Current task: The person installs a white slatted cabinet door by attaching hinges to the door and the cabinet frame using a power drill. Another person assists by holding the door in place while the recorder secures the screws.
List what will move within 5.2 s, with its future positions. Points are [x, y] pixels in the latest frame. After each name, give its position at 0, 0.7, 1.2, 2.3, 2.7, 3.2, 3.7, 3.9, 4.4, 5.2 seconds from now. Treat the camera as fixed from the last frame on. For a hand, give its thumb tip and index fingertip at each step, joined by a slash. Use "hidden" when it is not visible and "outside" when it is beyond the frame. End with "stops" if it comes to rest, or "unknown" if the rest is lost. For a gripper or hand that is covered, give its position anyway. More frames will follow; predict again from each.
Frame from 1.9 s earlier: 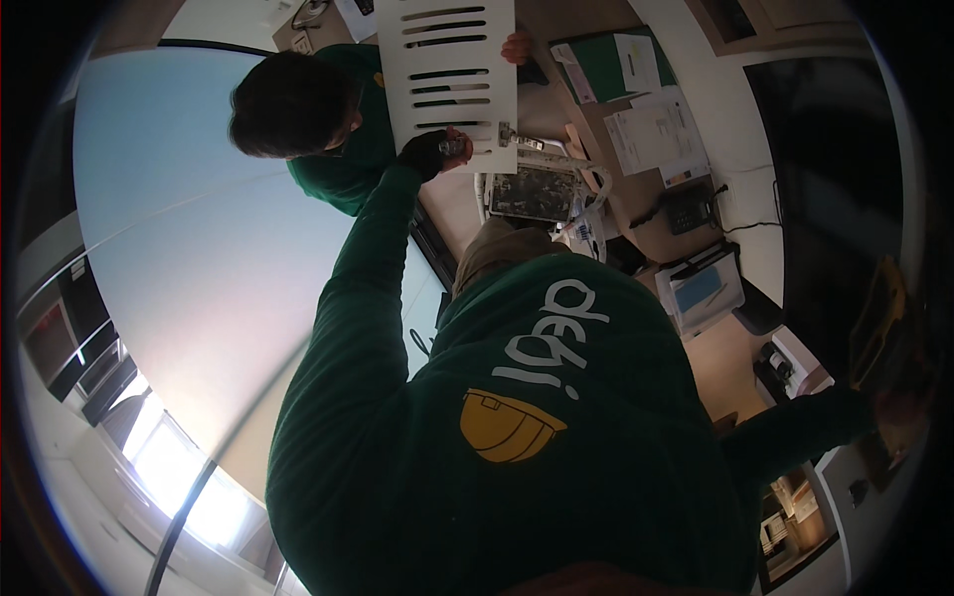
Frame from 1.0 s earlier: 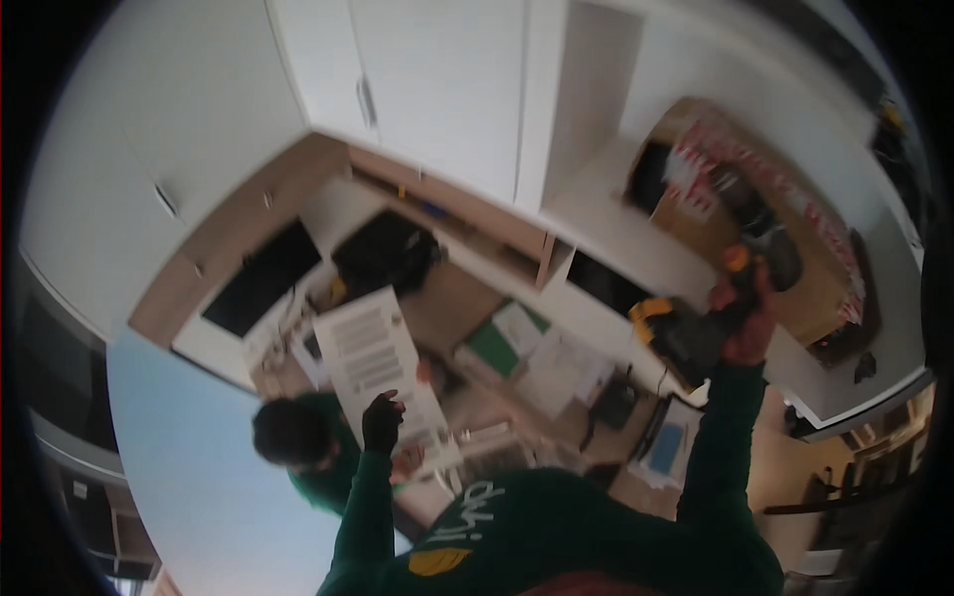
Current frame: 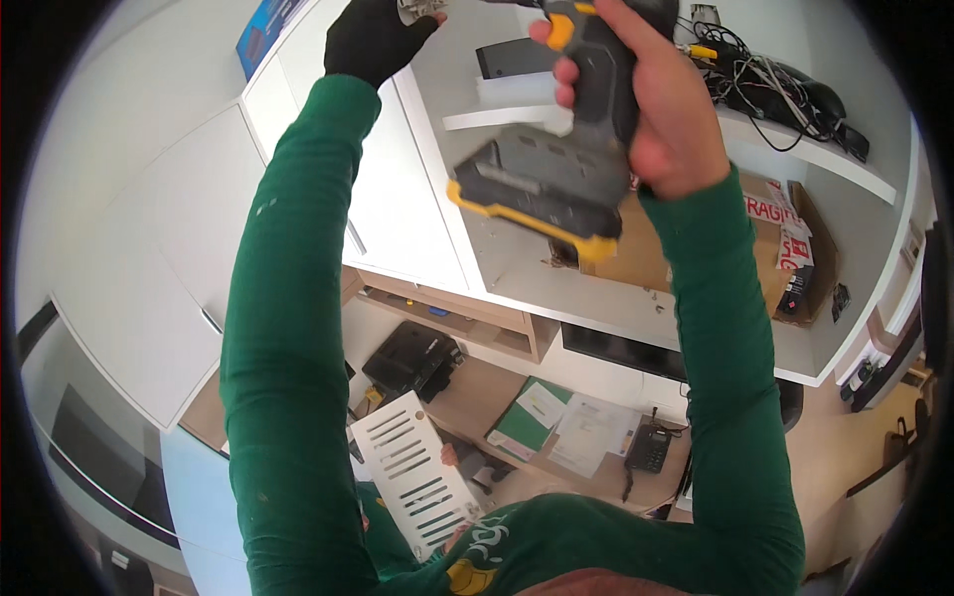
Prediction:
gray and yellow cordless drill: [593, 104] [673, 67] outside outside outside hidden hidden hidden hidden hidden
left hand: [437, 13]/outside outside outside outside outside [362, 29]/[368, 19] [429, 329]/[431, 325] [443, 376]/[444, 373] [460, 424]/[462, 420] [438, 215]/[443, 204]

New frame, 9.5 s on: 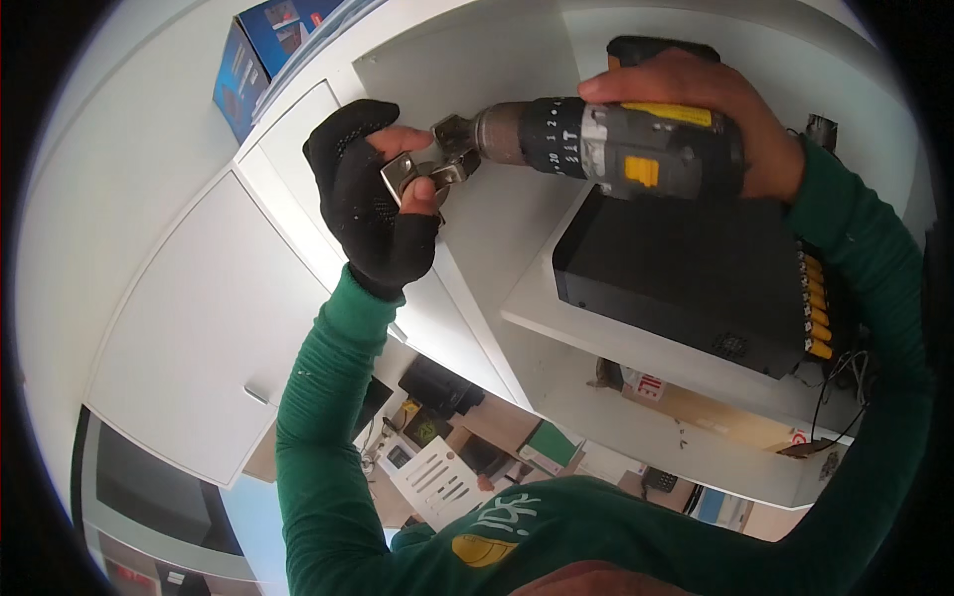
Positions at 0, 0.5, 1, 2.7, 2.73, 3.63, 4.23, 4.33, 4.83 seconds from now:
gray and yellow cordless drill: [619, 143] [623, 136] [625, 129] [653, 135] [650, 133] [616, 139] [620, 137] [621, 141] [629, 155]
left hand: [430, 176]/[418, 136] [431, 185]/[432, 139] [432, 185]/[436, 134] [440, 122]/[450, 94] [435, 120]/[443, 92] [345, 168]/[369, 163] [360, 146]/[355, 125] [412, 138]/[425, 86] [451, 123]/[473, 103]
right hand: [652, 171]/[593, 93] [646, 154]/[588, 95] [643, 156]/[586, 85] [688, 172]/[625, 81] [687, 171]/[625, 79] [644, 158]/[575, 90] [651, 166]/[580, 90] [656, 166]/[583, 92] [656, 189]/[598, 99]

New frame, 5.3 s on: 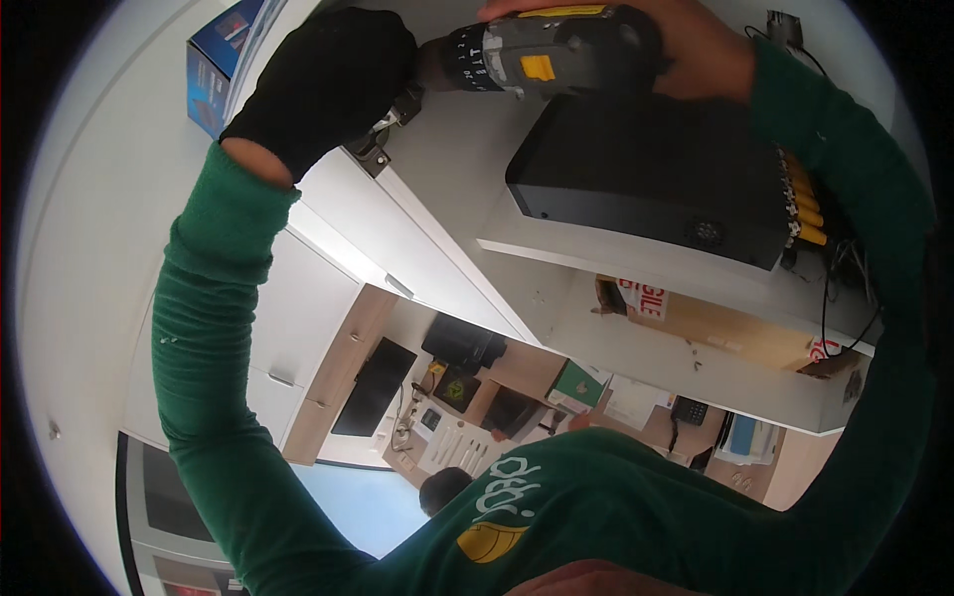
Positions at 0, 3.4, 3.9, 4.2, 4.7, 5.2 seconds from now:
gray and yellow cordless drill: [540, 52] hidden hidden hidden [526, 105] [551, 133]
metal cabinet hinge: [385, 127] [389, 118] [382, 113] [381, 115] [380, 112] [350, 131]
left hand: [381, 78]/[388, 62] [357, 112]/[347, 113] [349, 106]/[359, 110] [341, 103]/[363, 115] [329, 115]/[349, 118] [320, 169]/[293, 139]

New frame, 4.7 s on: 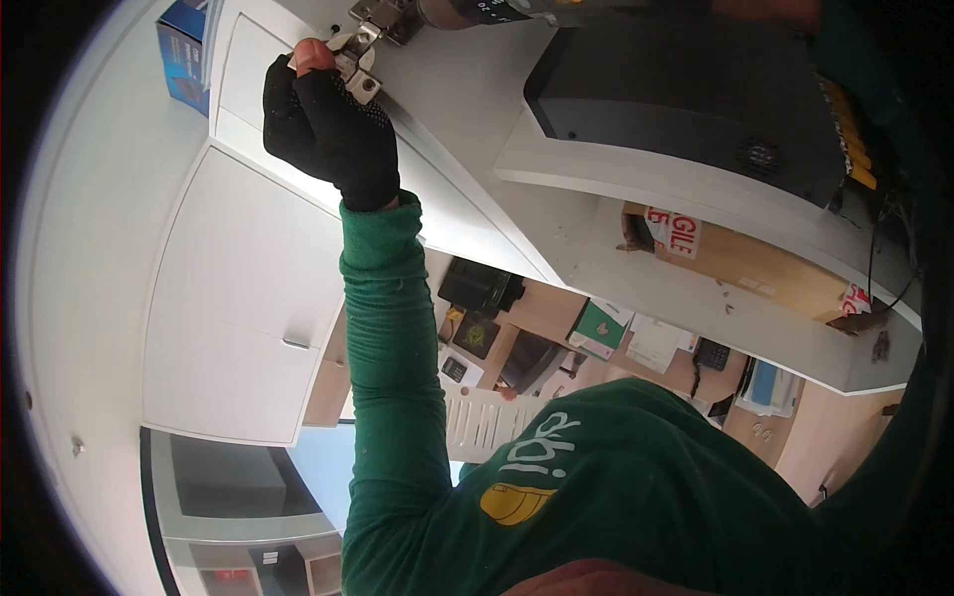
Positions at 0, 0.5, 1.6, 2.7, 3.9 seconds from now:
gray and yellow cordless drill: [537, 10] [586, 11] hidden [644, 366] [644, 338]
metal cabinet hinge: [362, 42] [325, 68] [477, 290] [535, 374] [538, 379]
left hand: [302, 51]/[327, 52] [298, 112]/[262, 83] [457, 296]/[427, 278] [508, 374]/[521, 379] [520, 377]/[525, 381]
right hand: [623, 1]/outside [646, 62]/outside unknown

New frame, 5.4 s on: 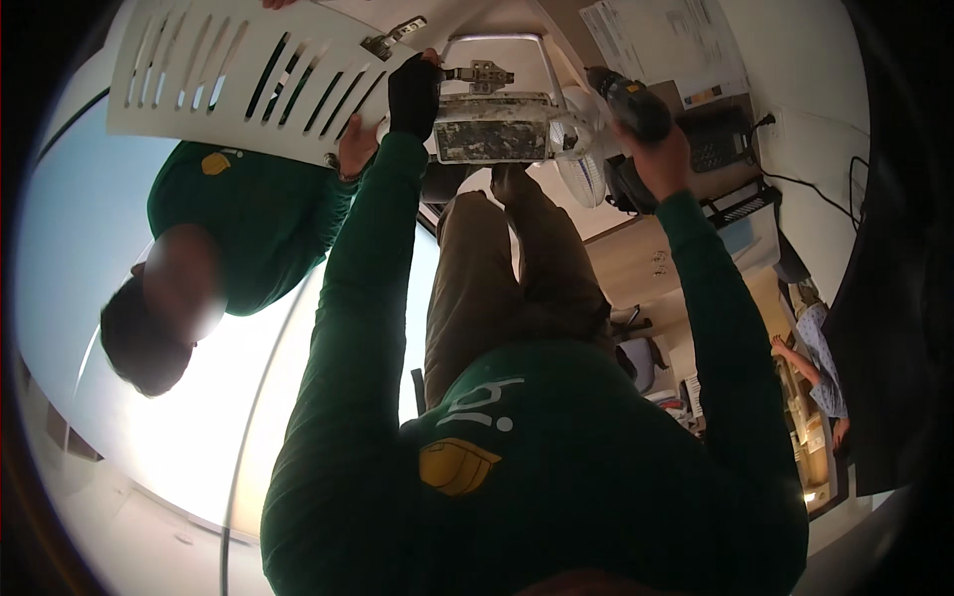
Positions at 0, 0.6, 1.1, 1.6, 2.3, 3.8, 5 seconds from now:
gray and yellow cordless drill: [635, 107] [648, 101] [651, 116] [664, 132] [643, 229] [622, 347] [729, 357]
metal cabinet hinge: [474, 76] [476, 82] [473, 96] [463, 81] [442, 55] [660, 275] [790, 329]
left hand: [441, 60]/[438, 58] [438, 67]/[436, 73] [433, 72]/[434, 89] [423, 74]/[421, 65] [406, 45]/[410, 48] [660, 260]/[658, 253] [803, 324]/[798, 323]
right hand: [615, 125]/[635, 107] [625, 115]/[648, 101] [624, 129]/[647, 114] [632, 141]/[653, 122] [627, 232]/[658, 219] [613, 347]/[619, 345] [727, 356]/[725, 358]

